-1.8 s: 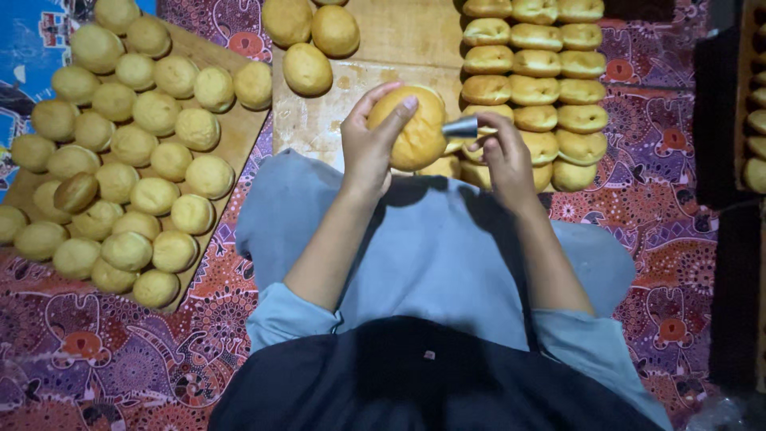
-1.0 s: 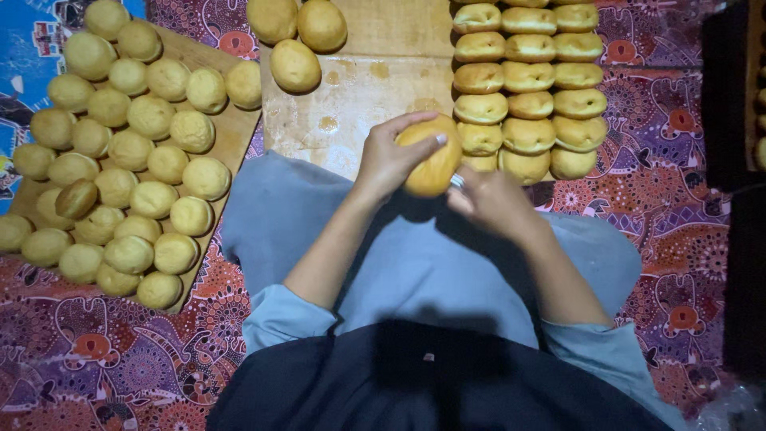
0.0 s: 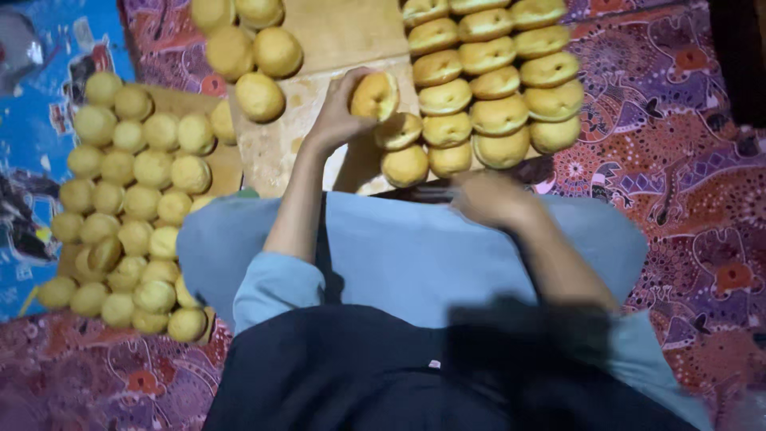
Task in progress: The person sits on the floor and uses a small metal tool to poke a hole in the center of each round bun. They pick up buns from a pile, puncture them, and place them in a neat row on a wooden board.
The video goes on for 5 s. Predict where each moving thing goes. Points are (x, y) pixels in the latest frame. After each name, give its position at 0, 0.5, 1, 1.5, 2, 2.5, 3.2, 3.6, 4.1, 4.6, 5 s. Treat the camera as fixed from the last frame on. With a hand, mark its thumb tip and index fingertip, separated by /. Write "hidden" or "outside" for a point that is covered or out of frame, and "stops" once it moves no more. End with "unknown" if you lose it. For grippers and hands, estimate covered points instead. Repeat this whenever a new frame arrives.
pointed metal tool: (436, 193) (416, 233) (417, 194) (418, 140) (419, 177) (421, 182) (424, 188) (440, 174) (461, 157) (481, 141) (490, 93)
round golden bun: (375, 97) (393, 104) (383, 112) stops
round golden bun: (260, 97) (260, 97) (245, 106) (344, 139) (359, 172) (389, 196) (396, 190) (405, 195) (402, 195) (393, 130) (368, 91)
left hand: (373, 123)/(370, 75) (377, 120)/(393, 91) (248, 106)/(212, 116) (331, 140)/(323, 114) (347, 162)/(351, 140) (394, 177)/(394, 162) (394, 172)/(396, 155) (399, 174)/(401, 158) (392, 175)/(393, 161) (404, 160)/(384, 103) (360, 107)/(369, 73)
right hand: (453, 202)/(458, 195) (438, 234)/(435, 230) (386, 207)/(394, 205) (421, 140)/(424, 138) (427, 170)/(436, 173) (411, 186)/(421, 197) (422, 170)/(430, 184) (425, 170)/(430, 180) (411, 166)/(419, 178) (497, 111)/(497, 130) (488, 93)/(497, 84)

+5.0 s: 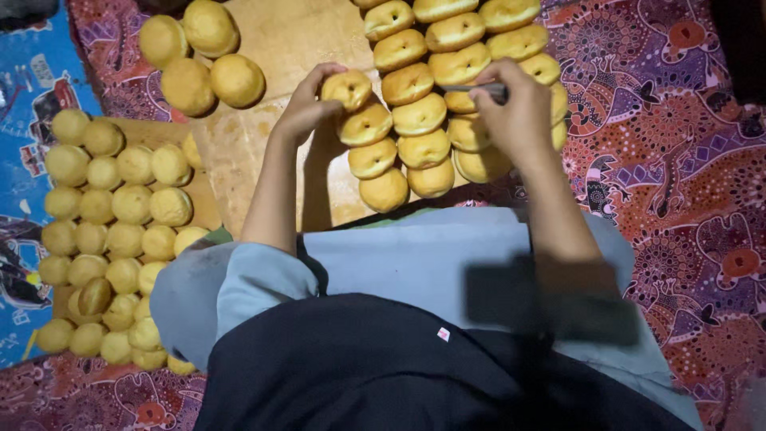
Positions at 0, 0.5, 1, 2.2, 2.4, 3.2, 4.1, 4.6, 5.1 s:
pointed metal tool: (476, 89) (432, 80) (427, 75) (465, 71) (467, 71) (398, 147) hidden hidden (406, 228)
round golden bun: (237, 80) (237, 80) (237, 80) (237, 80) (233, 65) (328, 160) (367, 237) (368, 232) (373, 237)
left hand: (340, 107)/(346, 70) (347, 112)/(353, 70) (397, 104)/(384, 74) (374, 78)/(366, 58) (225, 66)/(213, 71) (295, 153)/(304, 140) (375, 219)/(369, 192) (352, 206)/(363, 191) (365, 209)/(370, 194)
right hand: (474, 89)/(483, 79) (441, 86)/(438, 73) (437, 83)/(435, 71) (466, 75)/(471, 65) (465, 73)/(474, 64) (409, 135)/(412, 138) (381, 228)/(397, 235) (379, 233)/(392, 240) (379, 217)/(389, 226)

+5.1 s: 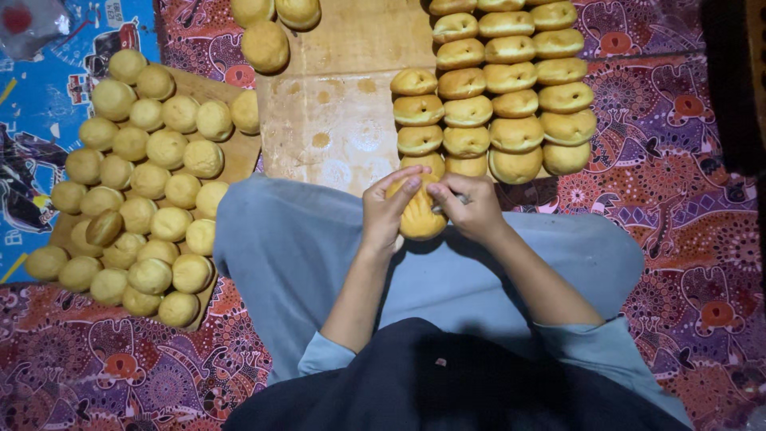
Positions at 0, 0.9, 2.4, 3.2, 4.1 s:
pointed metal tool: (452, 202) (565, 131) (495, 120) (446, 181) (449, 212)
round golden bun: (419, 207) (421, 39) (415, 61) stops
round golden bun: (264, 47) (264, 47) (249, 40) (390, 176) (421, 215)
left hand: (416, 182)/(420, 171) (411, 59)/(417, 24) (253, 45)/(221, 45) (368, 162)/(377, 143) (417, 192)/(419, 177)
right hand: (430, 188)/(436, 199) (594, 104)/(579, 122) (501, 120)/(501, 117) (455, 174)/(461, 178) (456, 197)/(459, 205)

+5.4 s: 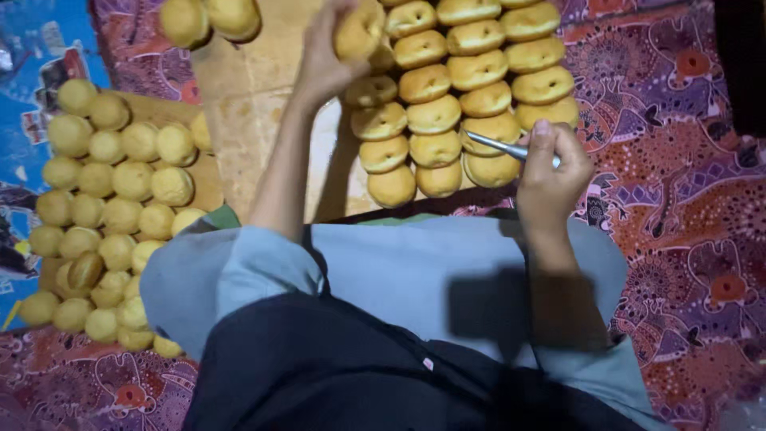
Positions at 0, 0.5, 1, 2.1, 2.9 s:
pointed metal tool: (512, 148) (500, 138) (485, 135) (404, 207) (423, 216)
round golden bun: (233, 16) (233, 16) (235, 23) (343, 216) (368, 232)
left hand: (367, 68)/(350, 11) (344, 48)/(354, 28) (265, 30)/(250, 19) (363, 183)/(361, 150) (377, 185)/(383, 165)
right hand: (536, 125)/(523, 143) (522, 110)/(515, 130) (503, 107)/(498, 126) (409, 200)/(419, 206) (402, 193)/(413, 207)

